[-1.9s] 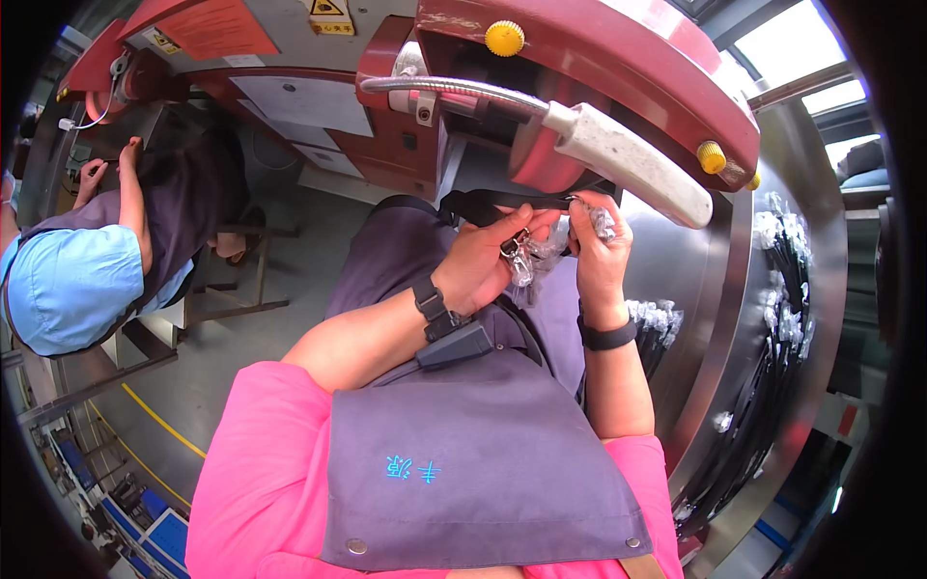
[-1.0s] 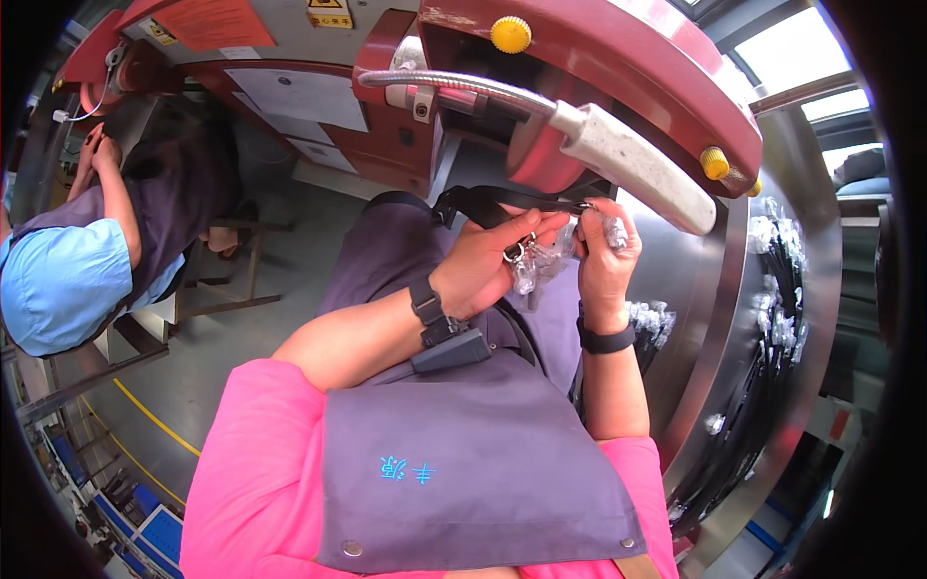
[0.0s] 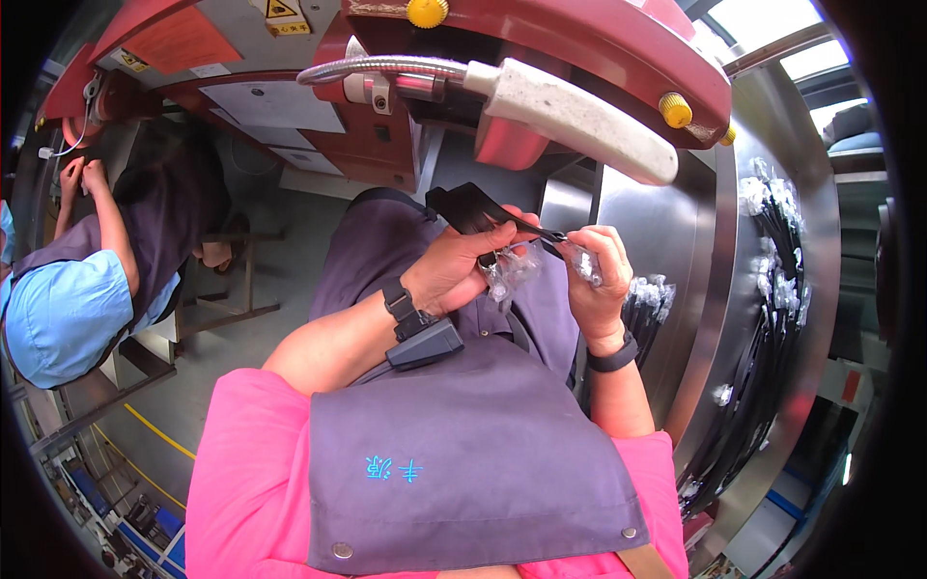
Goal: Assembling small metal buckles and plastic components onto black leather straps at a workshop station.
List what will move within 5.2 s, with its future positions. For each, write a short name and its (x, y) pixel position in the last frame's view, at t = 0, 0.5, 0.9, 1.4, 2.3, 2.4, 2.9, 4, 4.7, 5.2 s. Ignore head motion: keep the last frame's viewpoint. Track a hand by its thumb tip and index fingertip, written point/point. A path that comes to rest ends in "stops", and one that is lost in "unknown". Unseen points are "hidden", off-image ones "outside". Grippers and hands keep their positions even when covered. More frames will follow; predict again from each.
bunch of black leather straps with metal clasps: (475, 207) (480, 217) (464, 214) (448, 205) (451, 192) (450, 191) (449, 193) (449, 190) (458, 196) (457, 209)
left hand: (509, 226)/(519, 213) (513, 227)/(534, 240) (493, 208)/(523, 215) (492, 217)/(502, 209) (500, 186)/(520, 188) (498, 186)/(518, 188) (499, 184)/(517, 185) (499, 185)/(517, 185) (509, 204)/(528, 201) (514, 227)/(529, 217)
right hand: (565, 246)/(575, 234) (596, 219)/(600, 231) (517, 248)/(511, 235) (534, 236)/(538, 224) (546, 173)/(543, 172) (545, 171)/(542, 169) (545, 168)/(542, 168) (543, 173)/(542, 169) (563, 207)/(567, 198) (561, 235)/(570, 225)

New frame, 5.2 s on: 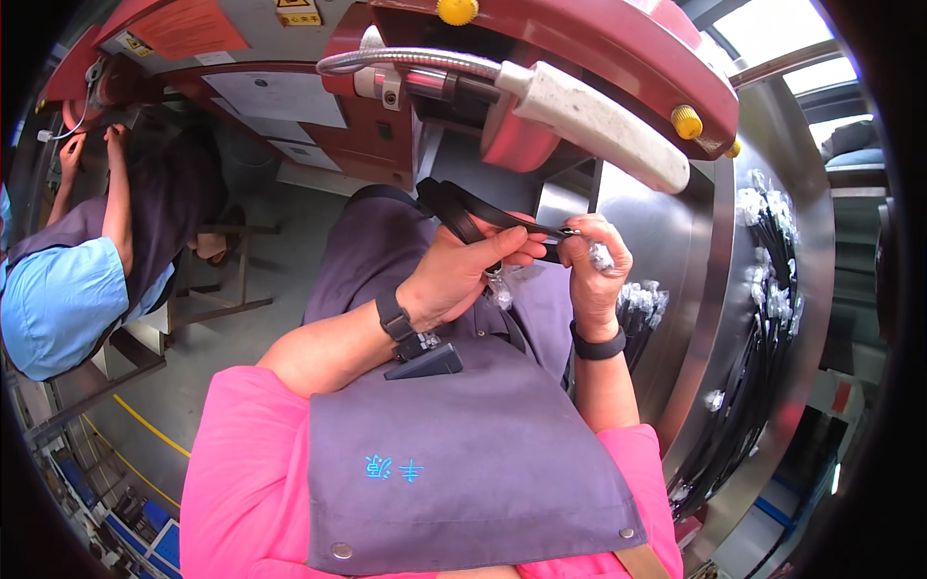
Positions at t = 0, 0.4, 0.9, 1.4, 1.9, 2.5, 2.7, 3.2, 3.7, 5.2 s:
bunch of black leather straps with metal clasps: (461, 208) (457, 209) (450, 191) (447, 189) (457, 190) (456, 198) (453, 194) (451, 191) stops
left hand: (518, 228)/(532, 220) (514, 230)/(527, 222) (498, 191)/(511, 194) (492, 185)/(504, 189) (506, 189)/(523, 200) (499, 208)/(508, 202) (500, 200)/(512, 196) (498, 186)/(515, 190) stops
right hand: (563, 238)/(572, 229) (559, 241)/(567, 232) (552, 187)/(548, 186) (544, 175)/(543, 174) (556, 194)/(557, 185) (548, 222)/(555, 209) (548, 206)/(555, 196) (545, 179)/(546, 174) stops

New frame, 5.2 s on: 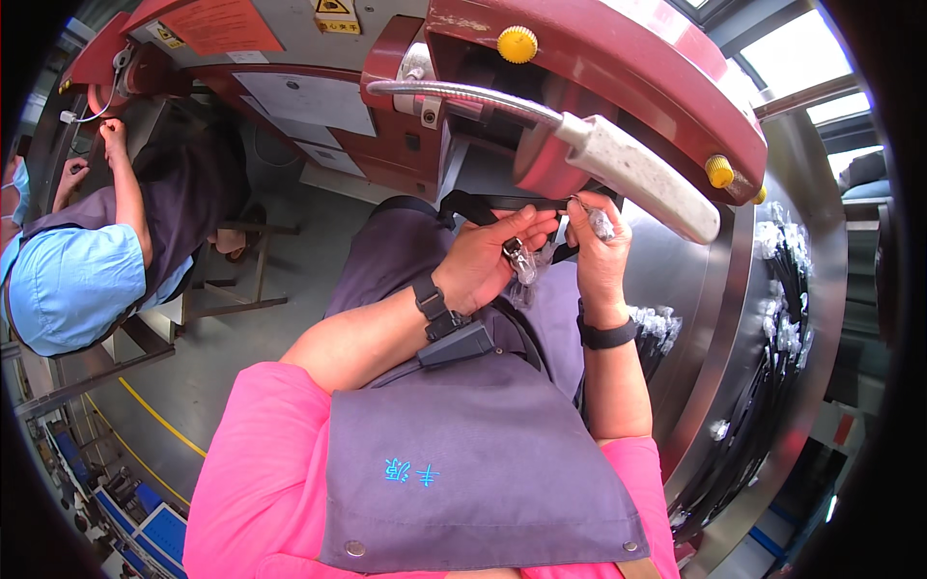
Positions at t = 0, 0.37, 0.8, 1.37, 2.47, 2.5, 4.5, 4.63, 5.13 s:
bunch of black leather straps with metal clasps: (478, 207) (487, 206) (482, 219) (476, 225) (474, 207) (474, 207) (484, 226) (484, 226) (481, 218)
left hand: (527, 206)/(540, 210) (539, 211)/(552, 213) (525, 221)/(543, 232) (533, 243)/(541, 233) (522, 204)/(532, 209) (522, 204)/(531, 208) (530, 256)/(539, 242) (533, 260)/(541, 244) (524, 236)/(532, 224)
right hand: (572, 204)/(574, 197) (585, 207)/(585, 201) (582, 248)/(591, 231) (578, 255)/(588, 245) (573, 201)/(575, 200) (573, 200)/(575, 199) (578, 262)/(600, 262) (579, 263)/(601, 263) (569, 250)/(581, 242)

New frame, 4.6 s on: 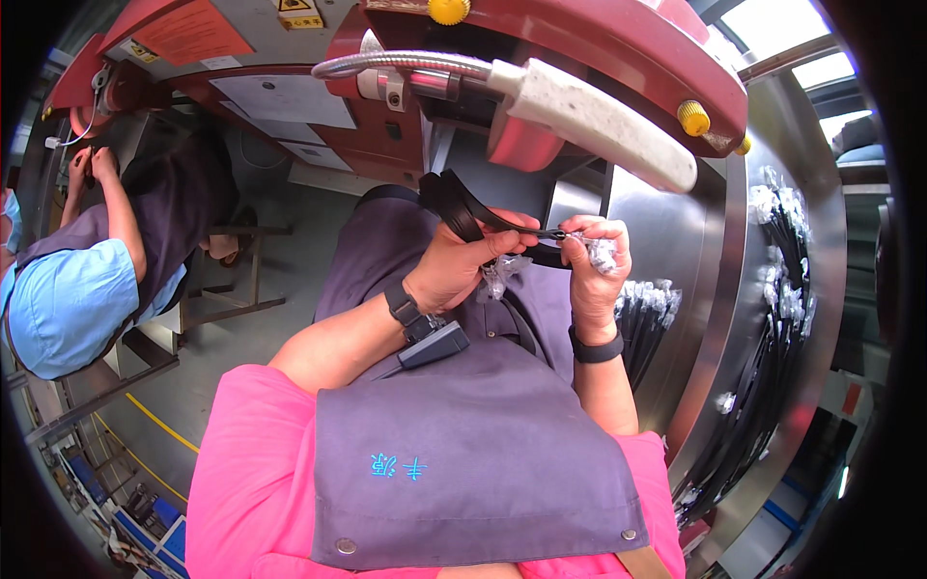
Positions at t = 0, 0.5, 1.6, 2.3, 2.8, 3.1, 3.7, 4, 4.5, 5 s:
bunch of black leather straps with metal clasps: (462, 206) (459, 199) (452, 192) (505, 226) (480, 205) (463, 200) (467, 192) (467, 191) (465, 192) (473, 192)
left hand: (515, 236)/(522, 220) (504, 213)/(511, 200) (497, 185)/(510, 185) (518, 214)/(532, 233) (499, 206)/(520, 201) (496, 212)/(506, 204) (508, 189)/(515, 190) (507, 187)/(512, 190) (506, 185)/(515, 185) (517, 196)/(522, 197)
right hand: (564, 237)/(587, 235) (552, 224)/(564, 215) (550, 172)/(552, 169) (633, 193)/(630, 209) (522, 242)/(523, 225) (534, 234)/(540, 225) (555, 188)/(554, 186) (556, 177)/(552, 177) unknown

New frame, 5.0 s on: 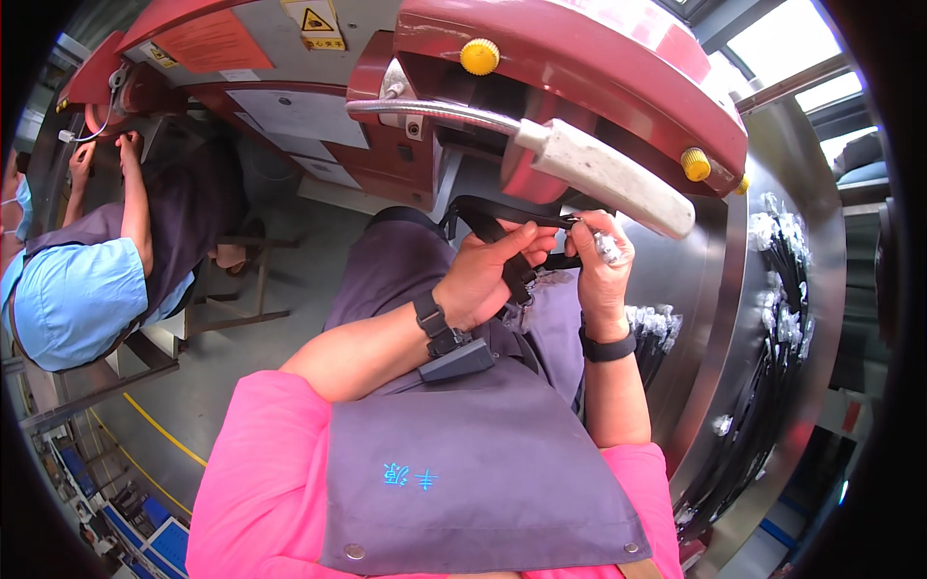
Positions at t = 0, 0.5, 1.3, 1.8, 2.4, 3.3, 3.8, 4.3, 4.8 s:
right hand: (576, 224)/(573, 219) (565, 214)/(564, 209) (578, 218)/(578, 211) (551, 267)/(556, 246) (563, 224)/(565, 219) (559, 204)/(562, 201) (566, 224)/(568, 217) (562, 211)/(565, 205) (569, 211)/(571, 203)

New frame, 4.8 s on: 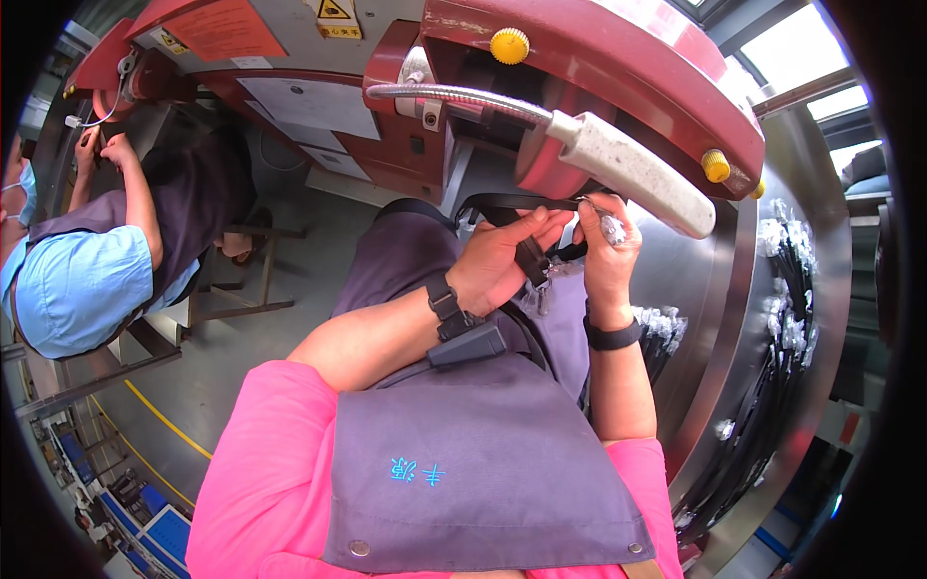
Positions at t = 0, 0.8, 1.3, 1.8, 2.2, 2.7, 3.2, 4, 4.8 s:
bunch of black leather straps with metal clasps: (497, 207) (508, 237) (504, 246) (485, 224) (485, 224) (483, 210) stops
left hand: (540, 211)/(548, 208) (533, 236)/(544, 248) (531, 245)/(539, 252) (511, 218)/(521, 208) (516, 222)/(529, 215) (525, 219)/(535, 217) (525, 211)/(533, 218) (532, 209)/(540, 218) (523, 208)/(531, 217)
right hand: (582, 208)/(584, 201) (582, 253)/(601, 247) (632, 236)/(640, 223) (525, 278)/(525, 262) (561, 246)/(566, 243) (573, 226)/(573, 220) (575, 205)/(574, 201) (584, 203)/(582, 198) (575, 204)/(574, 198)

